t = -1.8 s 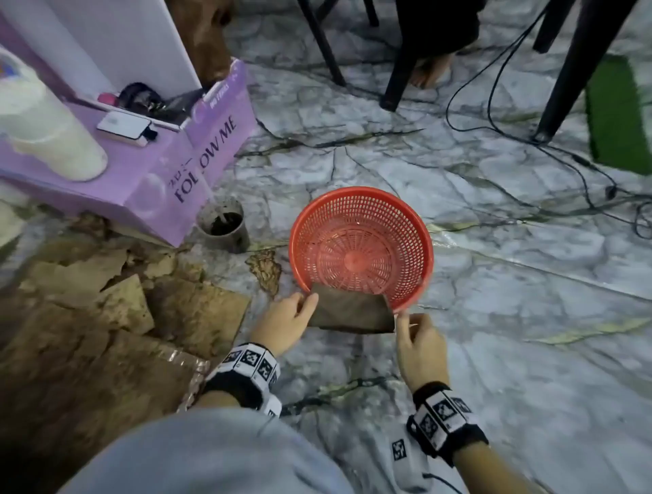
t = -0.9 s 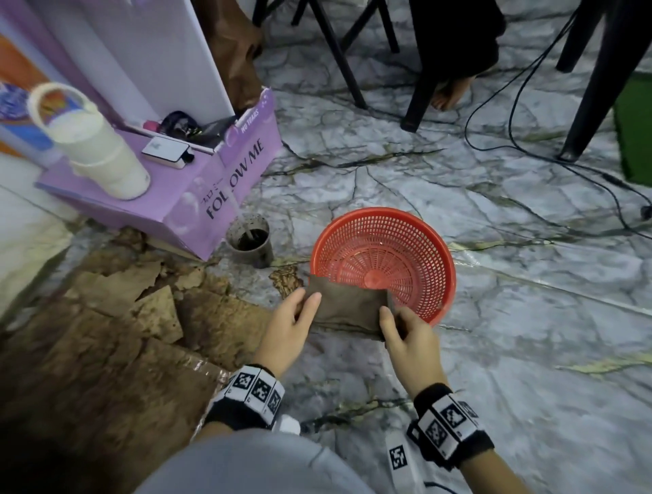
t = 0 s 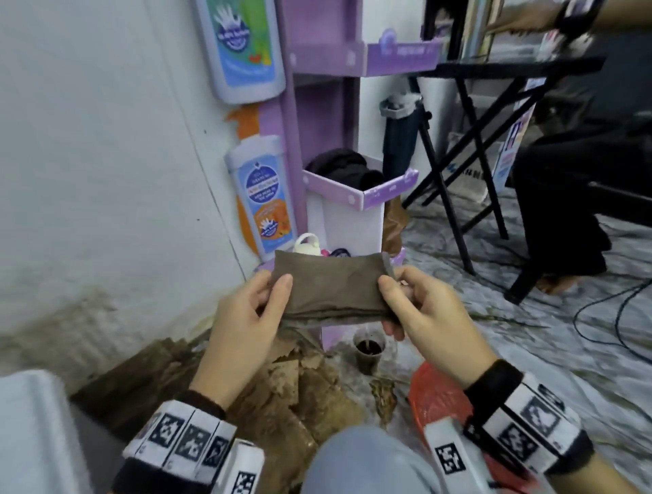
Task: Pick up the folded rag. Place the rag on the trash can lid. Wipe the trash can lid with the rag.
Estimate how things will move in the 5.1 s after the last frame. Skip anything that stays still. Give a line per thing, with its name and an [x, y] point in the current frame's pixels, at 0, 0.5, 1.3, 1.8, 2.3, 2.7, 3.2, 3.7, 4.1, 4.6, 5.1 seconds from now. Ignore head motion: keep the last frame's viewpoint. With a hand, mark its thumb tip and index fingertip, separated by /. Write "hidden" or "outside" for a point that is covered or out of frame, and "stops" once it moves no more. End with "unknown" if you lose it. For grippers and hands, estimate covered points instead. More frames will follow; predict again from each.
folded dark brown rag: [334, 288] outside outside outside outside outside outside outside outside outside outside
left hand: [289, 275]/[290, 299] outside outside outside outside outside outside outside outside outside outside
right hand: [383, 279]/[379, 296] [106, 298]/[103, 324] outside outside outside outside outside outside outside outside outside

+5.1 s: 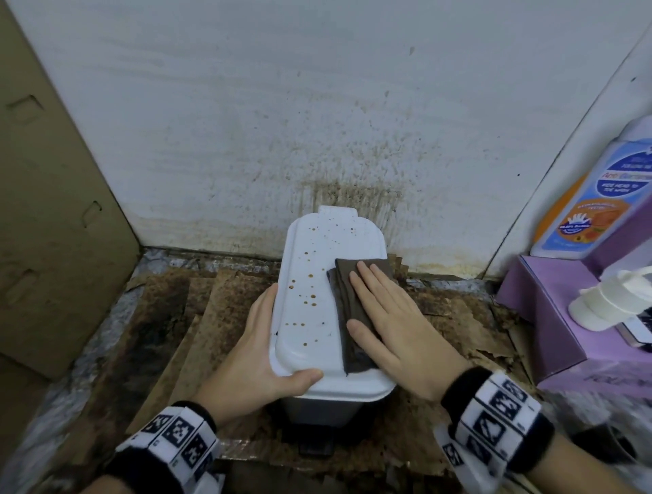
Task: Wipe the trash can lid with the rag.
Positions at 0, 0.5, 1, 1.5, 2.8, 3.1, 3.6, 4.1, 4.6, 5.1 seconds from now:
folded dark brown rag: [366, 314] [356, 233] [360, 239] [371, 319] [363, 266] [366, 327] [363, 262] [360, 242] [368, 306] [365, 331]
right hand: [350, 323]/[353, 271] [347, 239]/[351, 209] [349, 245]/[352, 214] [357, 329]/[359, 277] [347, 272]/[352, 234] [348, 337]/[357, 280] [347, 267]/[356, 230] [346, 248]/[362, 216] [352, 317]/[371, 264] [351, 344]/[370, 284]

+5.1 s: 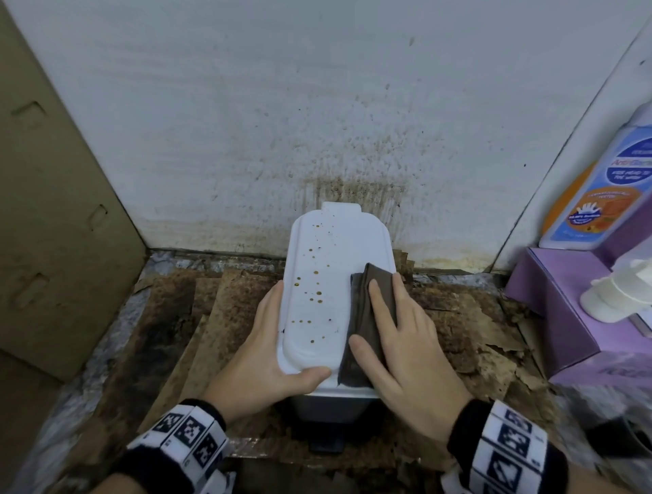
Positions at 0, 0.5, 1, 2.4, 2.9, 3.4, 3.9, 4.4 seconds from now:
folded dark brown rag: [372, 326] [373, 282] [375, 316] [359, 228] [376, 304] [359, 232] [369, 274] [365, 321]
left hand: [331, 372]/[289, 274] [329, 374]/[289, 275] [330, 375]/[287, 275] [332, 373]/[291, 273] [331, 373]/[289, 275] [332, 372]/[291, 272] [331, 373]/[288, 274] [320, 398]/[288, 275]
right hand: [358, 339]/[375, 279] [355, 292]/[370, 245] [354, 329]/[365, 270] [346, 233]/[355, 200] [360, 317]/[365, 262] [346, 240]/[356, 206] [351, 284]/[359, 239] [342, 333]/[355, 275]

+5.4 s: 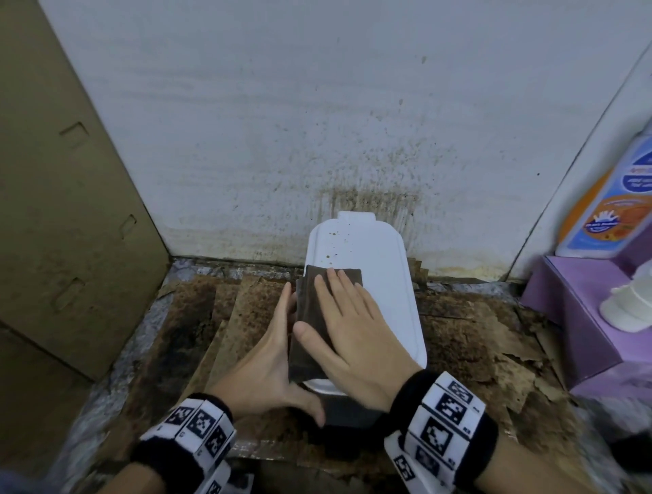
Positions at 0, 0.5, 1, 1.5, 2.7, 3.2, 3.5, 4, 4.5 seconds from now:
folded dark brown rag: [326, 323] [333, 318] [328, 315] [326, 316] [333, 330] [328, 262] [331, 240] [329, 277] [331, 331]
left hand: [330, 415]/[287, 280] [381, 325]/[354, 287] [343, 313]/[332, 279] [339, 315]/[329, 279] [354, 333]/[328, 279] [349, 267]/[334, 235] [349, 243]/[333, 217] [351, 282]/[333, 242] [354, 341]/[331, 280]
right hand: [300, 323]/[319, 271] [385, 316]/[406, 276] [386, 317]/[405, 274] [386, 318]/[405, 274] [383, 320]/[403, 274] stops

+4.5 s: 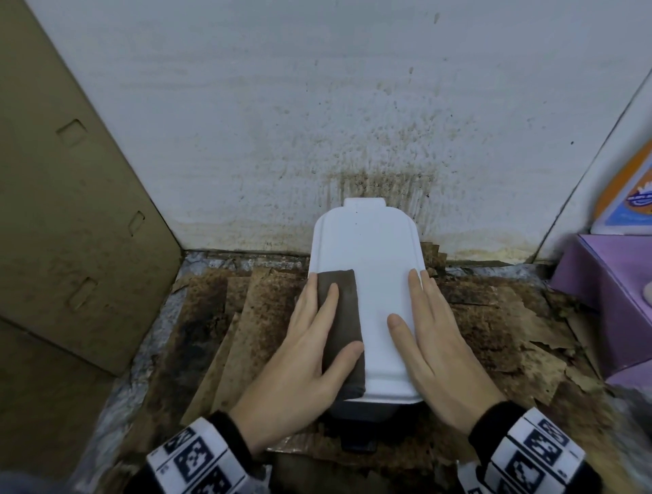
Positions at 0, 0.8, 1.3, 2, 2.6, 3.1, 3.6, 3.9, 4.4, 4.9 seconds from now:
folded dark brown rag: [337, 332] [335, 263] [336, 331] [337, 316] [336, 294] [340, 336] [333, 274] [341, 228] [343, 227] [334, 283]
left hand: [362, 344]/[335, 276] [354, 261]/[335, 225] [356, 333]/[331, 273] [347, 318]/[328, 262] [348, 294]/[327, 244] [351, 336]/[324, 277] [357, 274]/[345, 235] [359, 227]/[352, 198] [358, 224]/[355, 198] [358, 282]/[345, 242]

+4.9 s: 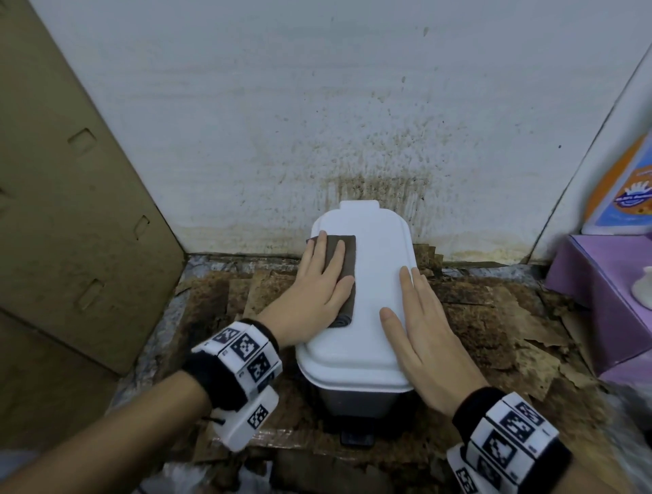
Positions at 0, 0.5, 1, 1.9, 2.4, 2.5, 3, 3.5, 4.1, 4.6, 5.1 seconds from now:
folded dark brown rag: [330, 280] [336, 344] [334, 315] [337, 340] [341, 335] [336, 319] [332, 272] [332, 328] [354, 287] [363, 221] [359, 240]
left hand: [353, 278]/[341, 241] [361, 337]/[335, 281] [345, 298]/[333, 258] [346, 327]/[331, 277] [348, 318]/[333, 273] [342, 304]/[332, 263] [343, 261]/[333, 229] [347, 314]/[336, 270] [385, 283]/[377, 249] [382, 216]/[377, 194] [376, 240]/[377, 212]
right hand: [385, 312]/[405, 265] [385, 313]/[407, 265] [386, 311]/[407, 265] [385, 312]/[406, 266] [387, 309]/[407, 264] [386, 309]/[407, 264] [386, 310]/[406, 263] [387, 311]/[406, 265] [398, 304]/[414, 264] [391, 308]/[412, 261] [390, 308]/[411, 263]

